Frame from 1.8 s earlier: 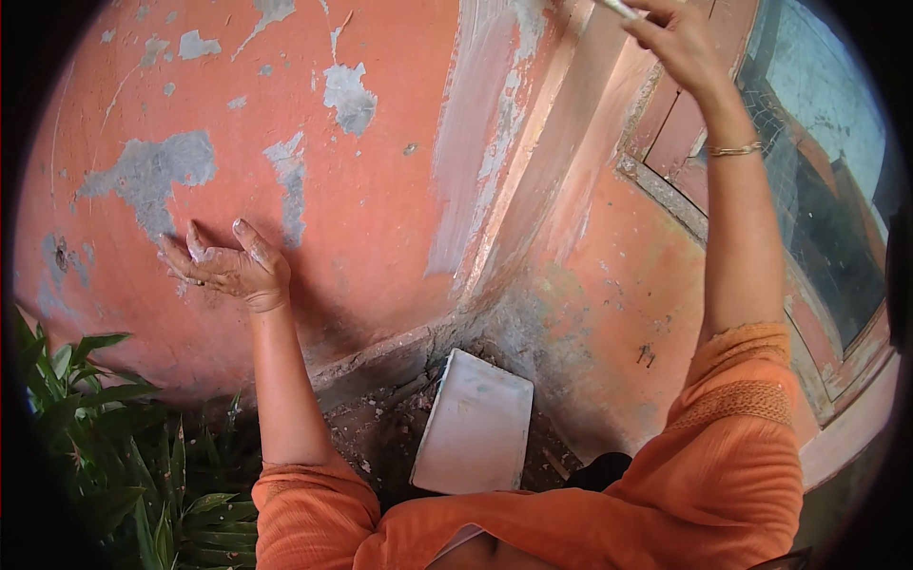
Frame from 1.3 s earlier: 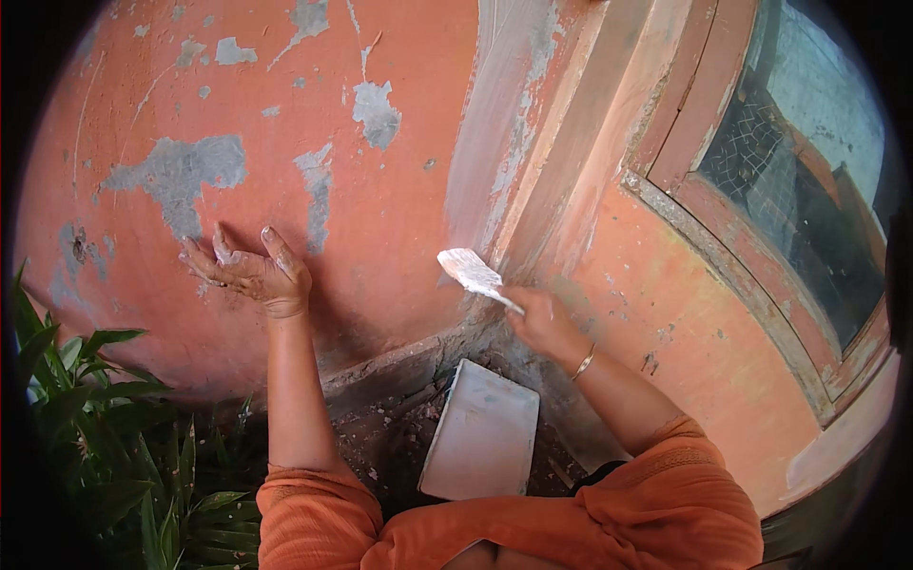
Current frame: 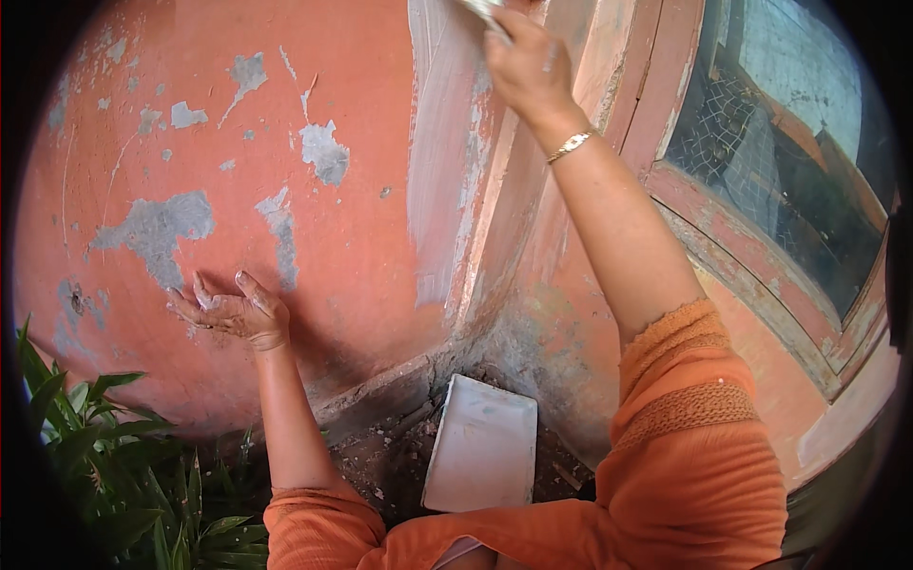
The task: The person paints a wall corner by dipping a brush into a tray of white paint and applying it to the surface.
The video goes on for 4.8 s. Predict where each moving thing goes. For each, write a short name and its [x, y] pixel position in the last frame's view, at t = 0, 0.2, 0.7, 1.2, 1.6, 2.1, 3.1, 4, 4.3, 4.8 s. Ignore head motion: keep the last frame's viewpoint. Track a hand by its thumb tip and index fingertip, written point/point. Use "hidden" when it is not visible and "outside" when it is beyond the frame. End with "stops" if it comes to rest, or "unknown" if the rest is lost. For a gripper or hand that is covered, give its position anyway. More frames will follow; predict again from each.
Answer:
white paint-covered paintbrush: [482, 9] [527, 26] [510, 98] [513, 106] outside [532, 20] [500, 5] [433, 211] [515, 27] [427, 339]
right hand: [497, 27]/[496, 11] [543, 53]/[548, 40] [525, 139]/[525, 121] [564, 109]/[555, 100] [592, 11]/[591, 1] [565, 47]/[570, 37] [524, 29]/[530, 18] [476, 213]/[467, 205] [531, 53]/[526, 43] [455, 357]/[450, 345]

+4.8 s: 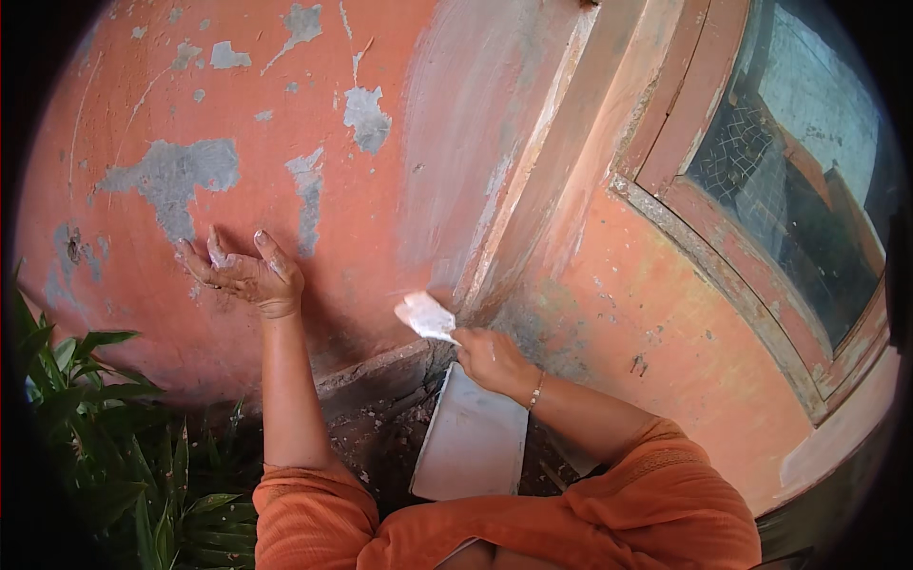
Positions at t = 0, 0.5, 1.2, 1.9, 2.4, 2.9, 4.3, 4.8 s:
white paint-covered paintbrush: [435, 322] [522, 124] [479, 277] [561, 121] [466, 337] [608, 87] [544, 156] [541, 177]
right hand: [461, 343]/[457, 331] [567, 135]/[560, 125] [479, 310]/[485, 302] [568, 155]/[571, 146] [475, 347]/[477, 346] [610, 131]/[608, 124] [598, 173]/[569, 162] [569, 179]/[567, 180]

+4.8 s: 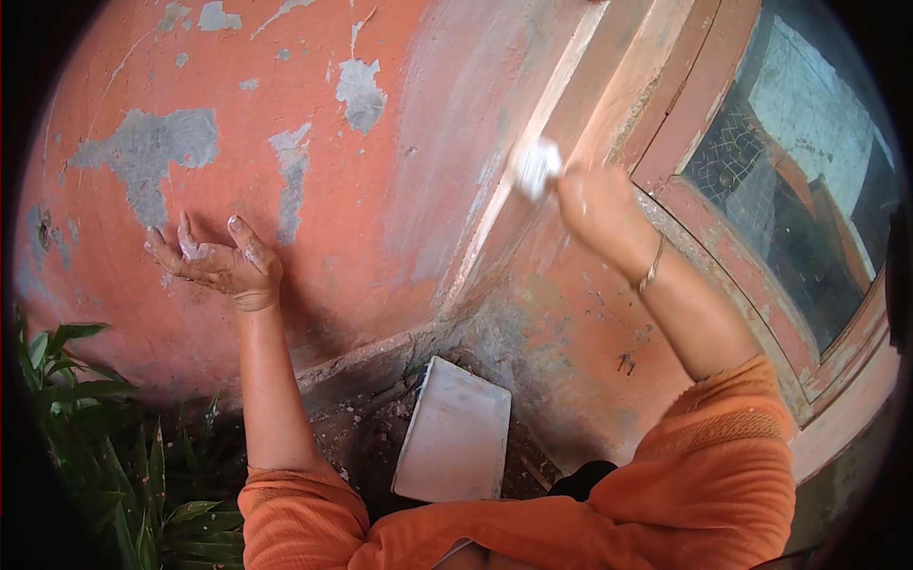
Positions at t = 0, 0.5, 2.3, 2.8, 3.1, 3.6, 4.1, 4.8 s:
white paint-covered paintbrush: [541, 168] [603, 23] hidden outside outside stops
left hand: [235, 208]/[167, 217] [240, 206]/[166, 223] [236, 209]/[155, 231] [240, 204]/[165, 222] [236, 206]/[162, 226] stops
right hand: [570, 172]/[566, 173] [634, 46]/[624, 29] outside outside [571, 12]/outside outside [572, 11]/outside outside

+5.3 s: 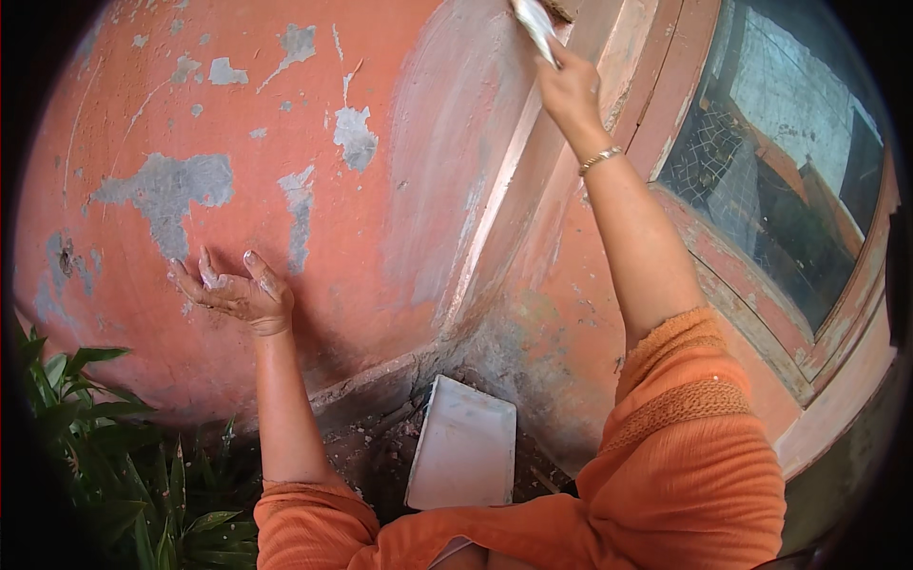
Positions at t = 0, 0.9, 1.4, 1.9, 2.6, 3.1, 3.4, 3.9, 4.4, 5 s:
white paint-covered paintbrush: [536, 26] [423, 302] [569, 45] [530, 123] [556, 131] [468, 334] [547, 211] [471, 339] [485, 274] [465, 307]
left hand: [249, 246]/[181, 262] [234, 245]/[167, 263] [227, 247]/[163, 268] [226, 249]/[163, 269] [229, 242]/[168, 259] [224, 237]/[167, 246] [230, 234]/[163, 237] [230, 226]/[175, 234] [220, 222]/[159, 233] [204, 221]/[150, 232]
right hand: [536, 49]/[545, 31] [456, 325]/[442, 292] [573, 67]/[577, 51] [545, 154]/[546, 132] [562, 173]/[565, 149] [481, 357]/[481, 335] [543, 250]/[551, 230] [473, 353]/[479, 337] [481, 307]/[493, 285] [467, 344]/[472, 324]

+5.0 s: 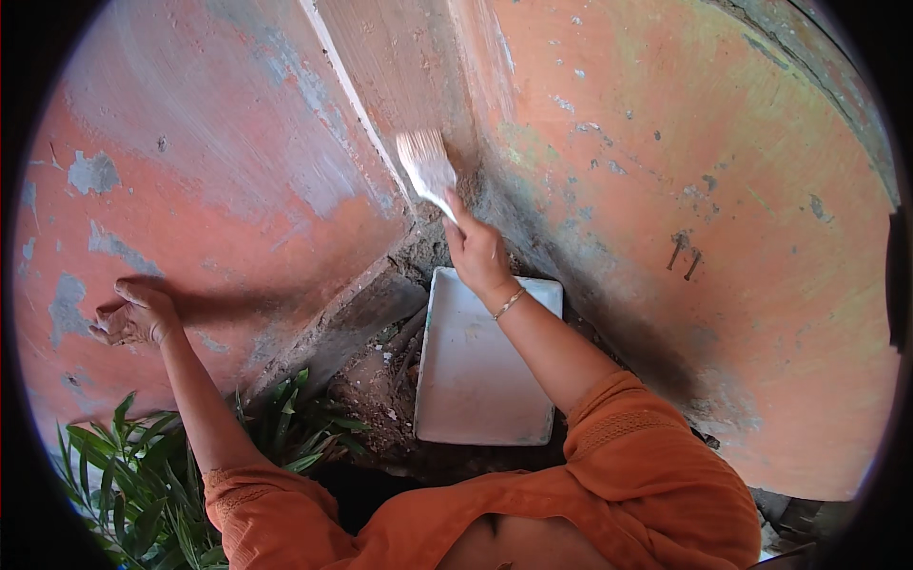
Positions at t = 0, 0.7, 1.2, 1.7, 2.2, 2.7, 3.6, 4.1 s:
white paint-covered paintbrush: [431, 175] [462, 232] [516, 337] [512, 317] [515, 289] [447, 8] outside [498, 199]
left hand: [122, 269]/[101, 308] [124, 264]/[103, 304] [144, 268]/[127, 314] [203, 239]/[155, 271] [208, 233]/[157, 270] [221, 232]/[157, 271] unknown
right hand: [449, 225]/[450, 195] [480, 261]/[479, 233] [539, 332]/[537, 332] [530, 323]/[530, 323] [563, 298]/[537, 301] [464, 42]/[466, 12] outside [527, 200]/[521, 196]

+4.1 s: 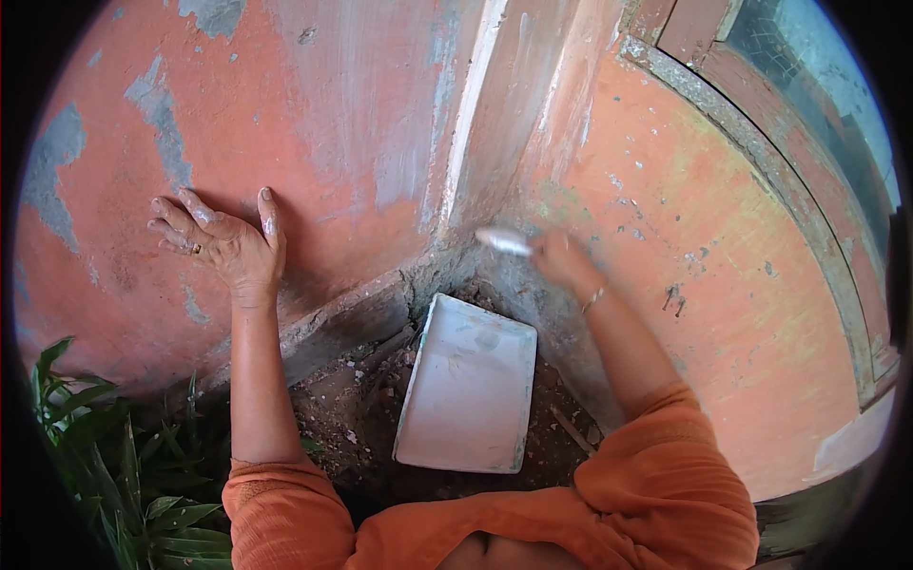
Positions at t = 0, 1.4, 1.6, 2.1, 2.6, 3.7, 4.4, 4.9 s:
white paint-covered paintbrush: [509, 244] [612, 41] [551, 88] [497, 221] [500, 322] [496, 353] stops
right hand: [536, 249]/[528, 245] [602, 70]/[603, 47] [549, 131]/[559, 113] [494, 257]/[496, 242] [532, 331]/[521, 322] [513, 333]/[513, 332] [502, 347]/[506, 346] [500, 360]/[508, 359]

